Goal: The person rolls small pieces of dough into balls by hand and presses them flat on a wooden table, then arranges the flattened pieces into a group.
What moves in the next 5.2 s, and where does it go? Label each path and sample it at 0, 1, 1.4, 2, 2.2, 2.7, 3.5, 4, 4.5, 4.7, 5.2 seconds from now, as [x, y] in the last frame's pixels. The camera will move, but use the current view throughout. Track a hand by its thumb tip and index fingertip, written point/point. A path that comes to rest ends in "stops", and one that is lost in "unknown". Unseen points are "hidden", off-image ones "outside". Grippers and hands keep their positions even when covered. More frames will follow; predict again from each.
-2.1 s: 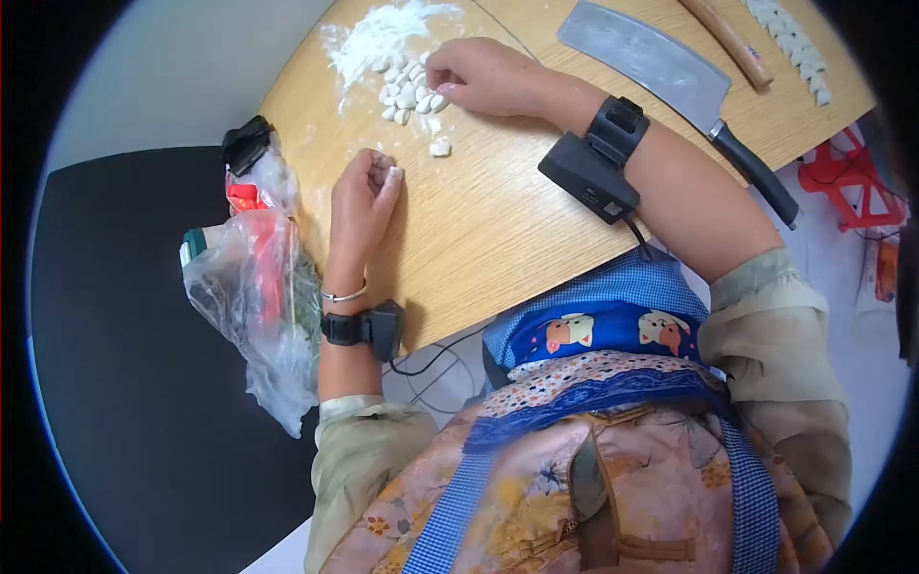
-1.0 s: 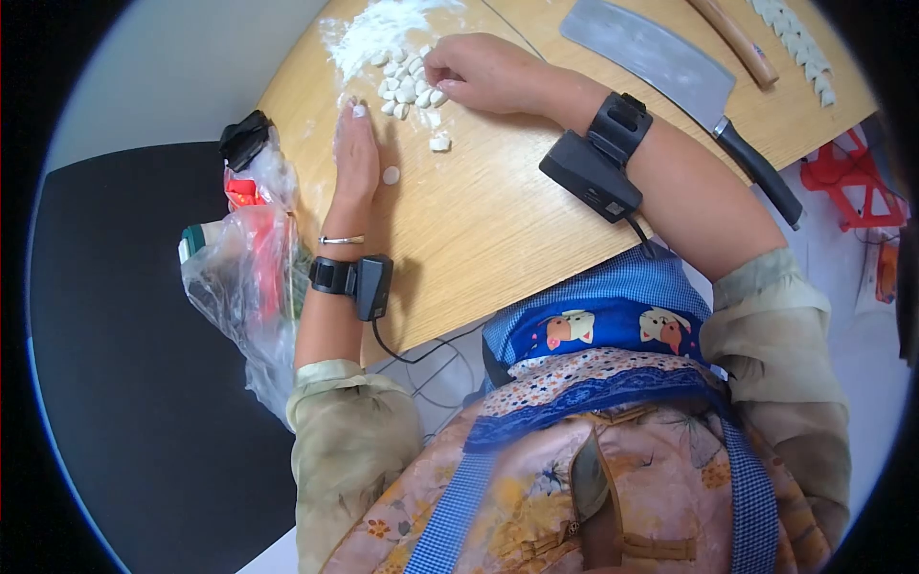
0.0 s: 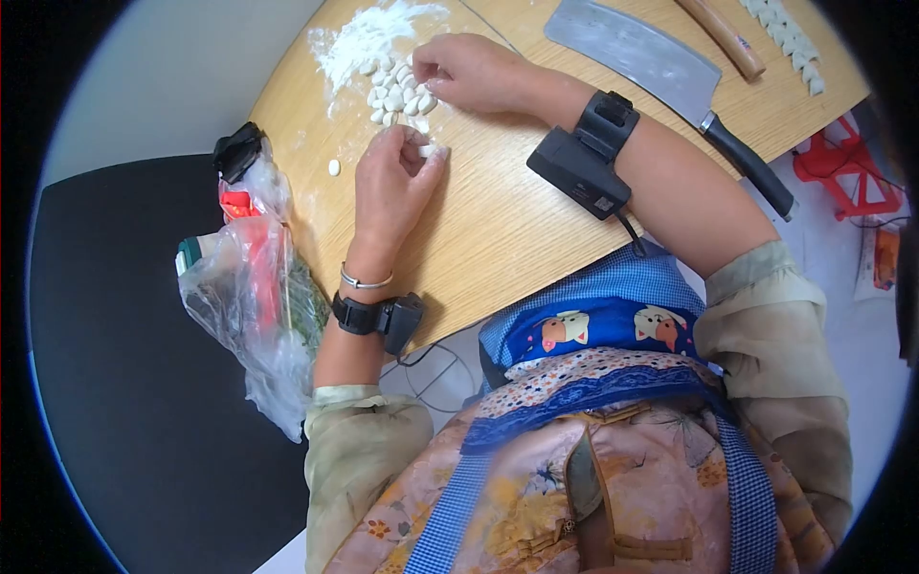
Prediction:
small dough piece: [429, 151] [315, 166] stops
pile of cut dough pieces: [399, 95] [399, 95] [399, 95] [399, 95] [399, 95] [399, 95] [399, 95] [419, 91] [411, 131] [402, 131] [409, 133]
left hand: [440, 153]/[419, 148] [398, 176]/[391, 158] [403, 131]/[370, 101] [397, 125]/[355, 95] [398, 120]/[358, 87] [419, 143]/[380, 106] [321, 133]/[309, 122] [392, 75]/[410, 56] [406, 157]/[388, 108] [416, 159]/[389, 109] [433, 166]/[389, 102]
right hand: [426, 83]/[424, 76] [429, 87]/[427, 83] [429, 88]/[428, 83] [429, 89]/[428, 84] [429, 87]/[428, 83] [427, 88]/[429, 84] [447, 41]/[438, 40] [435, 63]/[413, 53] [436, 149]/[394, 101] [424, 142]/[394, 96] [459, 116]/[431, 99]

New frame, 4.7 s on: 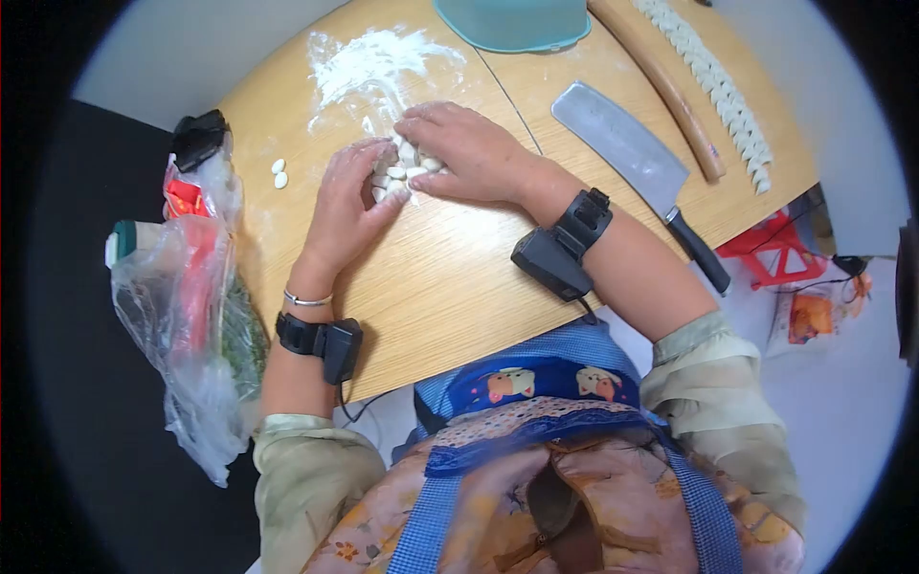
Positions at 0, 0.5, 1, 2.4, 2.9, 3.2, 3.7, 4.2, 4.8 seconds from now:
small dough piece: hidden [454, 157] [483, 173] [495, 229] [501, 232] hidden hidden hidden [438, 213]
left hand: [401, 200]/[390, 141] [419, 212]/[398, 134] [407, 196]/[392, 138] [405, 192]/[395, 141] unknown
right hand: [415, 185]/[400, 130] [463, 169]/[438, 145] [488, 184]/[495, 167] [496, 240]/[501, 220] [498, 243]/[504, 225] [494, 249]/[505, 231] [441, 205]/[429, 153] [445, 201]/[427, 158] [401, 127]/[401, 111]

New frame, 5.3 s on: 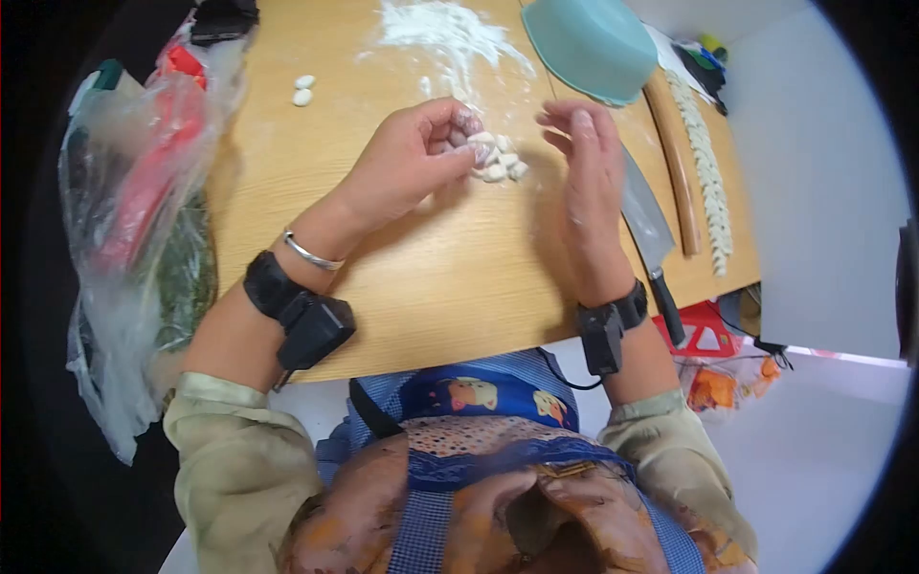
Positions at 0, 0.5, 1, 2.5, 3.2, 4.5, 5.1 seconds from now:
small dough piece: [517, 169] [519, 169] [539, 199] hidden [314, 208] stops
left hand: [483, 156]/[486, 144] [377, 99]/[374, 83] [391, 97]/[384, 85] [403, 106]/[396, 97] [404, 109]/[398, 101] [390, 87]/[382, 83] [392, 92]/[384, 86]
right hand: [582, 109]/[553, 108] [534, 163]/[536, 151] [534, 203]/[544, 202] [522, 171]/[534, 146] [524, 172]/[531, 147] [523, 218]/[539, 205] [524, 232]/[536, 219]

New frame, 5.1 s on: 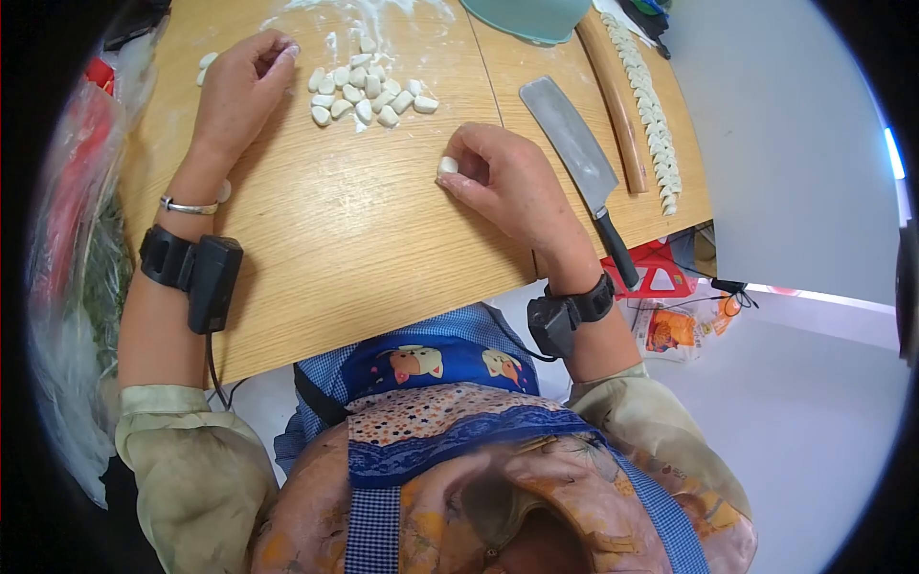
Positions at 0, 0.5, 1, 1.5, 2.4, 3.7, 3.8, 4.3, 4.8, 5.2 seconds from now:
small dough piece: [448, 166] [451, 170] [447, 171] [236, 197] stops
small dough piece: [425, 105] [425, 105] [425, 105] [425, 105] [427, 118] [452, 162] [451, 165] [258, 192] stops
right hand: [446, 180]/[458, 164] [449, 181]/[464, 172] [424, 112]/[444, 66] [431, 106]/[447, 62] [438, 130]/[442, 112] [457, 172]/[461, 162] [454, 174]/[459, 166] [431, 110]/[440, 86] [425, 109]/[430, 85] [452, 109]/[460, 96]

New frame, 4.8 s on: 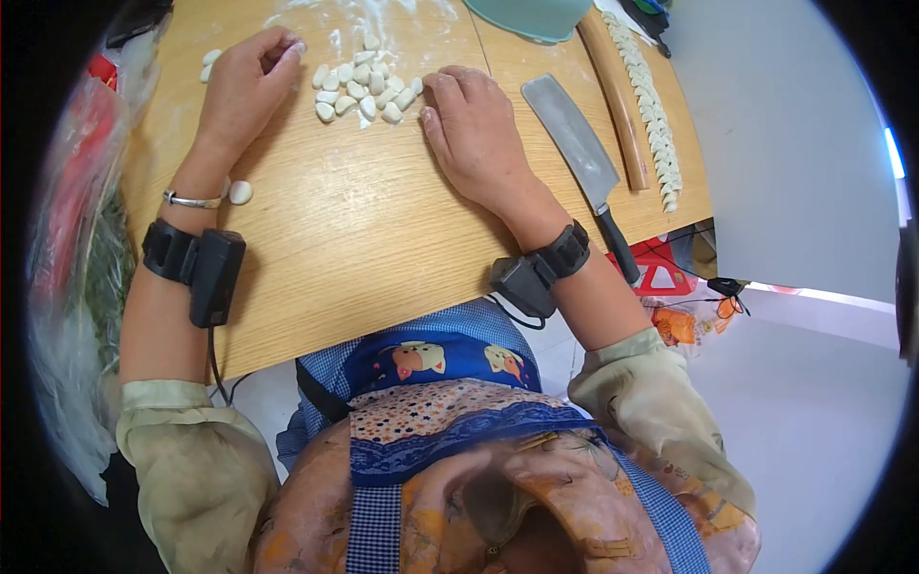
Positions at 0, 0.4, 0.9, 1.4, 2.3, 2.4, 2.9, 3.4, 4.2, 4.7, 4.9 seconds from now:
small dough piece: [391, 112] [391, 112] [390, 114] [433, 155] [297, 160] [283, 161] stops
small dough piece: hidden hidden hidden [403, 100] [403, 100] [403, 100] [403, 100] [402, 99] [468, 148] [455, 148] [453, 152]
right hand: [428, 106]/[434, 82] [456, 105]/[463, 93] [398, 121]/[397, 103] [436, 161]/[445, 153] [441, 109]/[440, 87] [445, 106]/[442, 87] [468, 128]/[469, 132] [404, 110]/[412, 95] [470, 157]/[471, 140] [454, 158]/[457, 143] [454, 162]/[459, 149]

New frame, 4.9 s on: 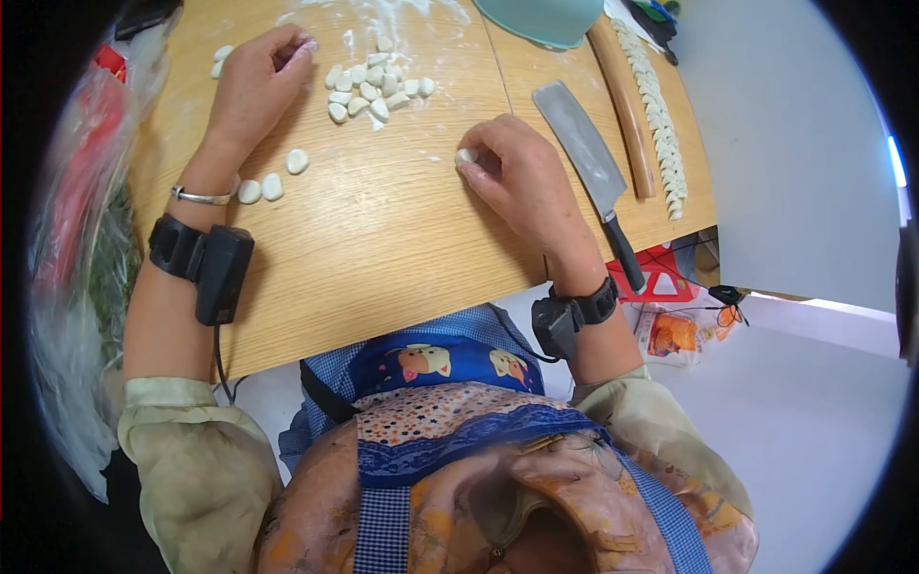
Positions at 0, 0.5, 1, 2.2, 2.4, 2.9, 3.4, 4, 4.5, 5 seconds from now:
small dough piece: [465, 156] [387, 150] [316, 150] stops
small dough piece: [411, 88] [411, 88] [411, 88] [411, 88] [411, 88] [411, 88] [414, 95] [449, 131] [447, 140] [447, 140]
right hand: [467, 166]/[471, 154] [443, 96]/[450, 66] [472, 96]/[481, 83] [446, 95]/[451, 78] [444, 91]/[449, 70] [478, 101]/[480, 102] [422, 101]/[421, 89] [449, 139]/[461, 129] [448, 123]/[461, 110] [429, 77]/[435, 62]

